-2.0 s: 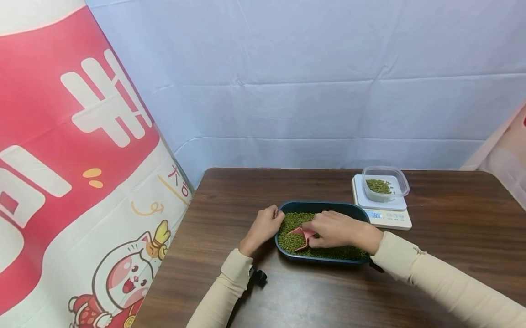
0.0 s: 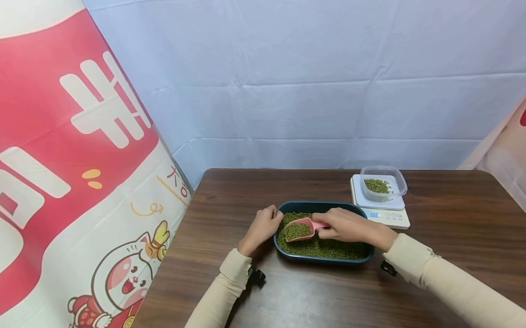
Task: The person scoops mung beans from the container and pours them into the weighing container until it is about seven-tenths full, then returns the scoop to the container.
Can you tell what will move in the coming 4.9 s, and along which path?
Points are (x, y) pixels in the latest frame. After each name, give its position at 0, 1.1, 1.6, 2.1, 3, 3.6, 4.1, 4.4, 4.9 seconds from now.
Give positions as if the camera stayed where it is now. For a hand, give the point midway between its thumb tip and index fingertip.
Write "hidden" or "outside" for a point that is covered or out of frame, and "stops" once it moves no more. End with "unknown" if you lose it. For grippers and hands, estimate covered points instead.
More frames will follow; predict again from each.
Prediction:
pink plastic scoop: (304, 229) (314, 226) (319, 221) (327, 217) (343, 211) (351, 205) (360, 198) (366, 194) (375, 190)
right hand: (327, 230) (339, 228) (345, 223) (355, 220) (369, 216) (375, 209) (383, 204) (387, 200) (398, 194)

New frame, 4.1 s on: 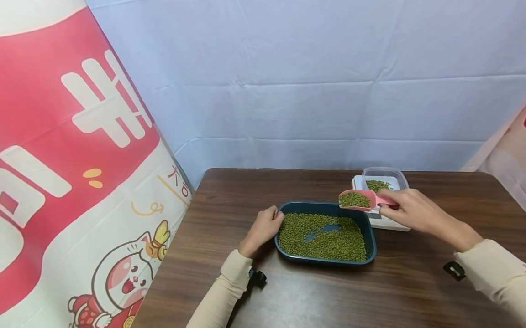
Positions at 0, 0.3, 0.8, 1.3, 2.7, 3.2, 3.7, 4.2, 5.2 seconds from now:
pink plastic scoop: (362, 200) (367, 195) (377, 191) (387, 186) (407, 182) (409, 183) (410, 183) stops
right hand: (385, 205) (390, 201) (400, 195) (410, 192) (428, 189) (429, 190) (431, 189) stops

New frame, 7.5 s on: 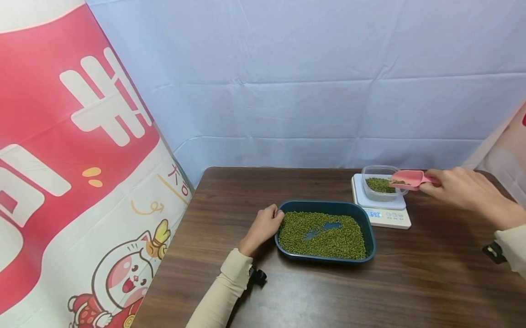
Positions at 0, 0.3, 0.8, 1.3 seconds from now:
pink plastic scoop: (412, 179) (412, 181) (412, 182) (399, 180)
right hand: (429, 182) (430, 184) (430, 185) (417, 185)

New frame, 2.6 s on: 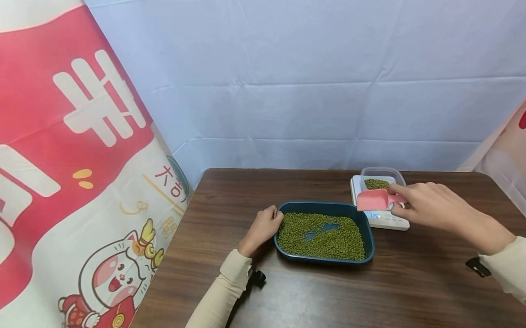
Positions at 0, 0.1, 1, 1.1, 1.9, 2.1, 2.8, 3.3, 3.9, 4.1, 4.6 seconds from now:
pink plastic scoop: (376, 200) (375, 202) (366, 224) (365, 224) (359, 231) (357, 233) (352, 236) (346, 228) (348, 238) (348, 238) (340, 241)
right hand: (397, 202) (396, 205) (383, 225) (381, 225) (371, 229) (369, 232) (367, 235) (360, 226) (365, 239) (365, 238) (355, 241)

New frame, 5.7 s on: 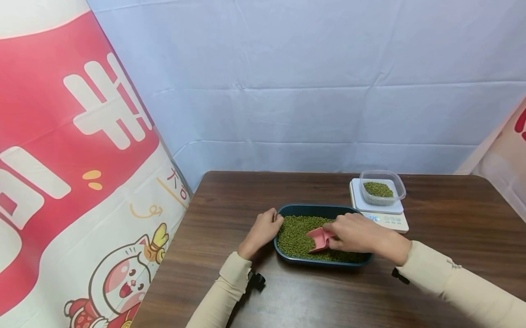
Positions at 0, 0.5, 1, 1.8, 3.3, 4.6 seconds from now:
pink plastic scoop: (321, 239) (316, 238) (312, 237) (307, 236) (300, 237) (298, 240)
right hand: (337, 240) (332, 240) (329, 239) (321, 238) (314, 238) (317, 242)

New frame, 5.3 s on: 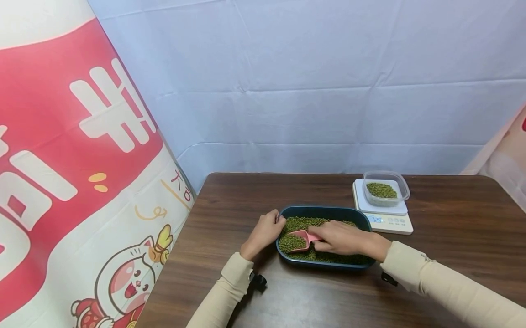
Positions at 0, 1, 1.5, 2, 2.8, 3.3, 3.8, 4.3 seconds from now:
pink plastic scoop: (299, 241) (305, 236) (309, 234) (315, 232) (327, 225) (336, 221) (344, 212) (352, 208)
right hand: (322, 243) (328, 239) (334, 237) (341, 234) (356, 229) (361, 226) (367, 218) (373, 213)

